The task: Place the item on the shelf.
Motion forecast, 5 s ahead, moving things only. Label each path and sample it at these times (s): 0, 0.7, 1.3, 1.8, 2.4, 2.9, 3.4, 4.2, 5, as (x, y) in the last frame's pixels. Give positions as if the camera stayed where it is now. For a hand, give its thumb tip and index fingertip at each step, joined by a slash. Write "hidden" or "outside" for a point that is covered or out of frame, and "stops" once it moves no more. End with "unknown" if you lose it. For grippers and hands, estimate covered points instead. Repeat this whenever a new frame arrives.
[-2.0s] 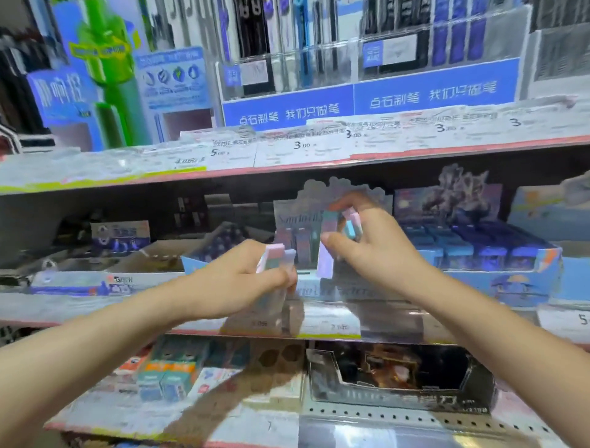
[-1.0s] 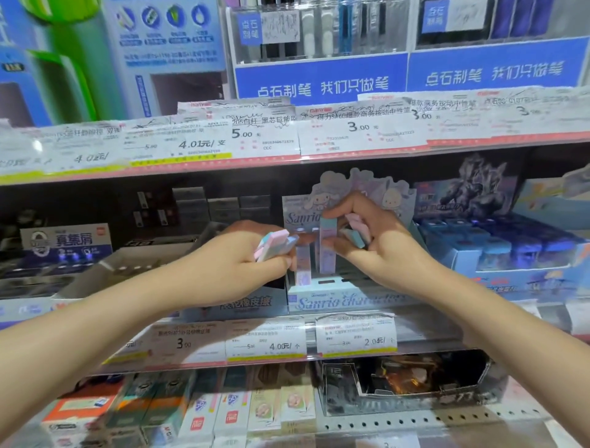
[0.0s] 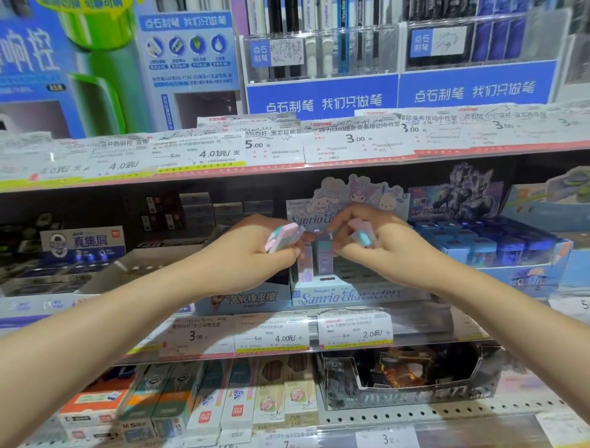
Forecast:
purple eraser with teal tip: (362, 238) (337, 246) (336, 243) (329, 250) (328, 258) hidden hidden (329, 260) (329, 260)
blue eraser with pink tip: (363, 228) (373, 241) (377, 225) (363, 230) (369, 235) (360, 262) (358, 232) (339, 237) (341, 244)
blue eraser with pink tip: hidden hidden hidden hidden hidden hidden (394, 217) (362, 224) (368, 232)
blue eraser with pink tip: (282, 237) (296, 263) (295, 248) (282, 261) (282, 249) (338, 250) (323, 241) (302, 259) (304, 254)
left hand: (304, 246)/(272, 261) (344, 247)/(347, 274) (316, 254)/(295, 273) (292, 268)/(283, 275) (298, 256)/(293, 276) (377, 259)/(344, 278) (348, 252)/(328, 272) (312, 274)/(296, 272) (312, 271)/(296, 273)
right hand: (335, 243)/(329, 236) (333, 254)/(323, 248) (336, 226)/(332, 208) (325, 238)/(325, 227) (352, 237)/(329, 238) (343, 216)/(332, 240) (351, 222)/(349, 200) (340, 227)/(333, 223) (360, 240)/(328, 227)

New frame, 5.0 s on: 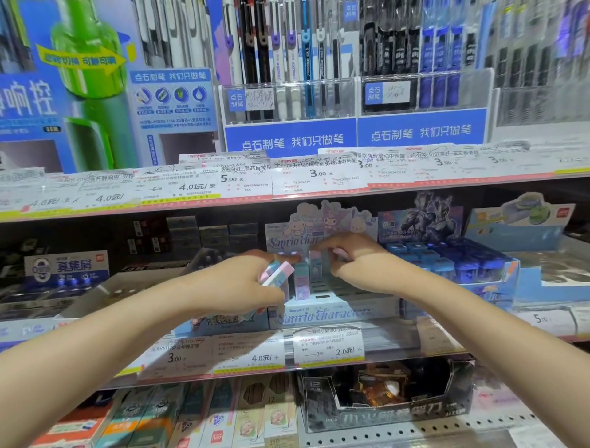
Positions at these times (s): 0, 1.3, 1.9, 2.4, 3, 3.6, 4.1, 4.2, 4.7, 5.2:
blue eraser with pink tip: (341, 253) (328, 245) (316, 265) (316, 269) hidden hidden hidden hidden hidden hidden
blue eraser with pink tip: (279, 275) (289, 261) (282, 279) (283, 268) (312, 267) (328, 246) (318, 267) (319, 267) hidden hidden
purple eraser with teal tip: hidden hidden hidden hidden (272, 289) (269, 281) (267, 297) (266, 297) (272, 290) (306, 268)
left hand: (287, 292)/(271, 294) (301, 270)/(272, 279) (289, 291)/(270, 288) (310, 278)/(290, 294) (308, 278)/(299, 295) (293, 275)/(279, 308) (287, 295)/(305, 283) (285, 295)/(309, 276) (301, 285)/(288, 300) (307, 281)/(300, 293)
right hand: (333, 261)/(304, 249) (325, 240)/(325, 219) (325, 249)/(310, 247) (308, 244)/(301, 240) (319, 241)/(325, 238) (326, 244)/(327, 217) (320, 264)/(307, 248) (332, 262)/(312, 251) (302, 260)/(301, 254) (309, 248)/(304, 239)

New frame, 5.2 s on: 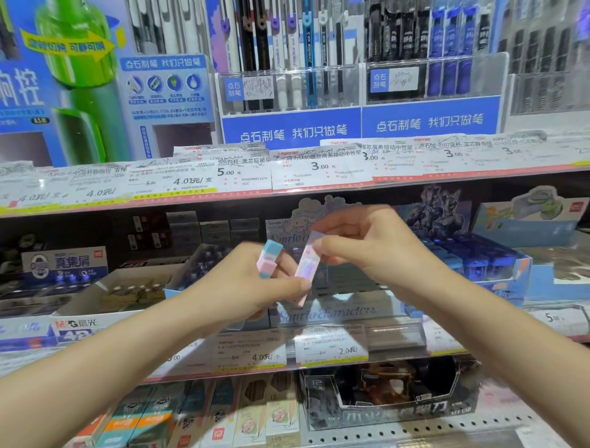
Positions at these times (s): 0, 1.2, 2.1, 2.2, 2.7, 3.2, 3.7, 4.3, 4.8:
purple eraser with teal tip: (308, 265) (322, 269) hidden hidden hidden hidden hidden hidden hidden
purple eraser with teal tip: (270, 256) (281, 273) (312, 260) (318, 263) (308, 268) (334, 257) (326, 268) (324, 277) (324, 277)
blue eraser with pink tip: (265, 271) hidden (257, 309) (254, 303) (266, 287) (270, 264) (267, 257) (265, 248) (289, 281)
left hand: (309, 279)/(301, 291) (277, 272)/(318, 249) (290, 320)/(309, 313) (305, 313)/(309, 309) (329, 276)/(312, 295) (285, 264)/(302, 264) (275, 276)/(318, 254) (280, 260)/(301, 245) (308, 313)/(321, 273)
right hand: (310, 244)/(306, 235) (321, 246)/(312, 258) (327, 239)/(323, 231) (328, 239)/(325, 233) (308, 251)/(306, 234) (329, 247)/(332, 230) (320, 260)/(319, 249) (335, 236)/(316, 243) (292, 260)/(295, 255)

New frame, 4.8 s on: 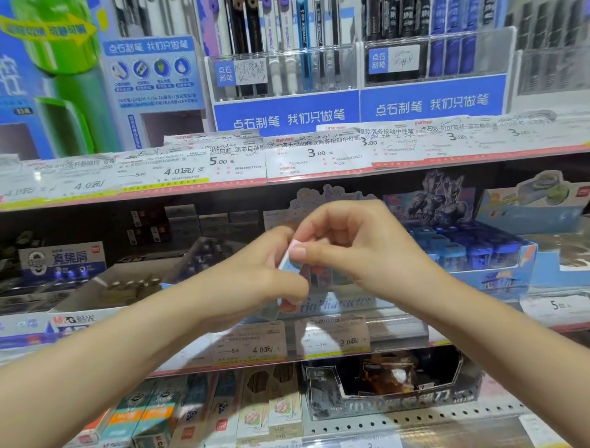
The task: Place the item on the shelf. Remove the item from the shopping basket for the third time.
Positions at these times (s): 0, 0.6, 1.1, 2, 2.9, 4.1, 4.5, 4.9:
blue eraser with pink tip: (287, 272) (324, 237) (342, 231) (336, 246) (335, 247) hidden hidden hidden
left hand: (306, 305)/(320, 264) (317, 264)/(318, 252) (311, 312)/(329, 244) (313, 305)/(336, 239) (317, 287)/(335, 235) outside outside outside
right hand: (289, 252)/(292, 246) (318, 233)/(314, 198) (338, 223)/(331, 205) (337, 239)/(324, 239) (348, 242)/(328, 231) outside outside outside

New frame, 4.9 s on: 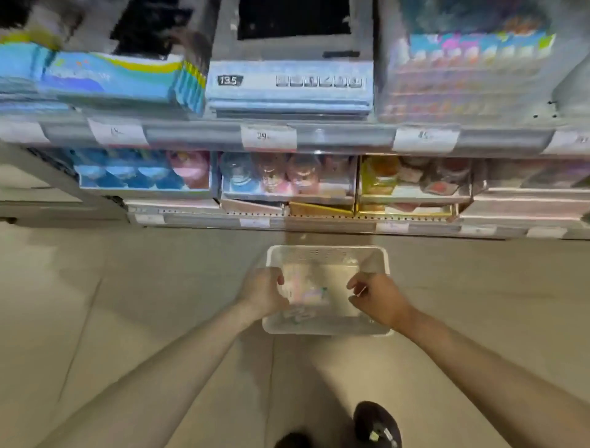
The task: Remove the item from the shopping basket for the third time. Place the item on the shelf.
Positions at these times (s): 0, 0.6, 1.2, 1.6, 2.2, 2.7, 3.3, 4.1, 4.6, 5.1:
bunch of pastel erasers: (291, 291) (291, 291) (291, 291) (291, 291) (298, 279) (305, 284) (321, 259) hidden hidden hidden
bunch of purple erasers: (315, 296) (313, 293) (309, 291) (311, 288) (317, 280) (320, 276) (337, 255) hidden hidden hidden
left hand: (290, 301)/(285, 287) (306, 316)/(297, 305) (302, 310)/(299, 304) (304, 309)/(305, 301) (296, 286)/(291, 282) (303, 289)/(301, 288) (330, 272)/(319, 271) unknown
right hand: (352, 299)/(346, 290) (319, 291)/(318, 289) (317, 291)/(315, 286) (318, 290)/(316, 284) (320, 283)/(320, 275) (317, 281)/(318, 282) (325, 254)/(332, 264) unknown

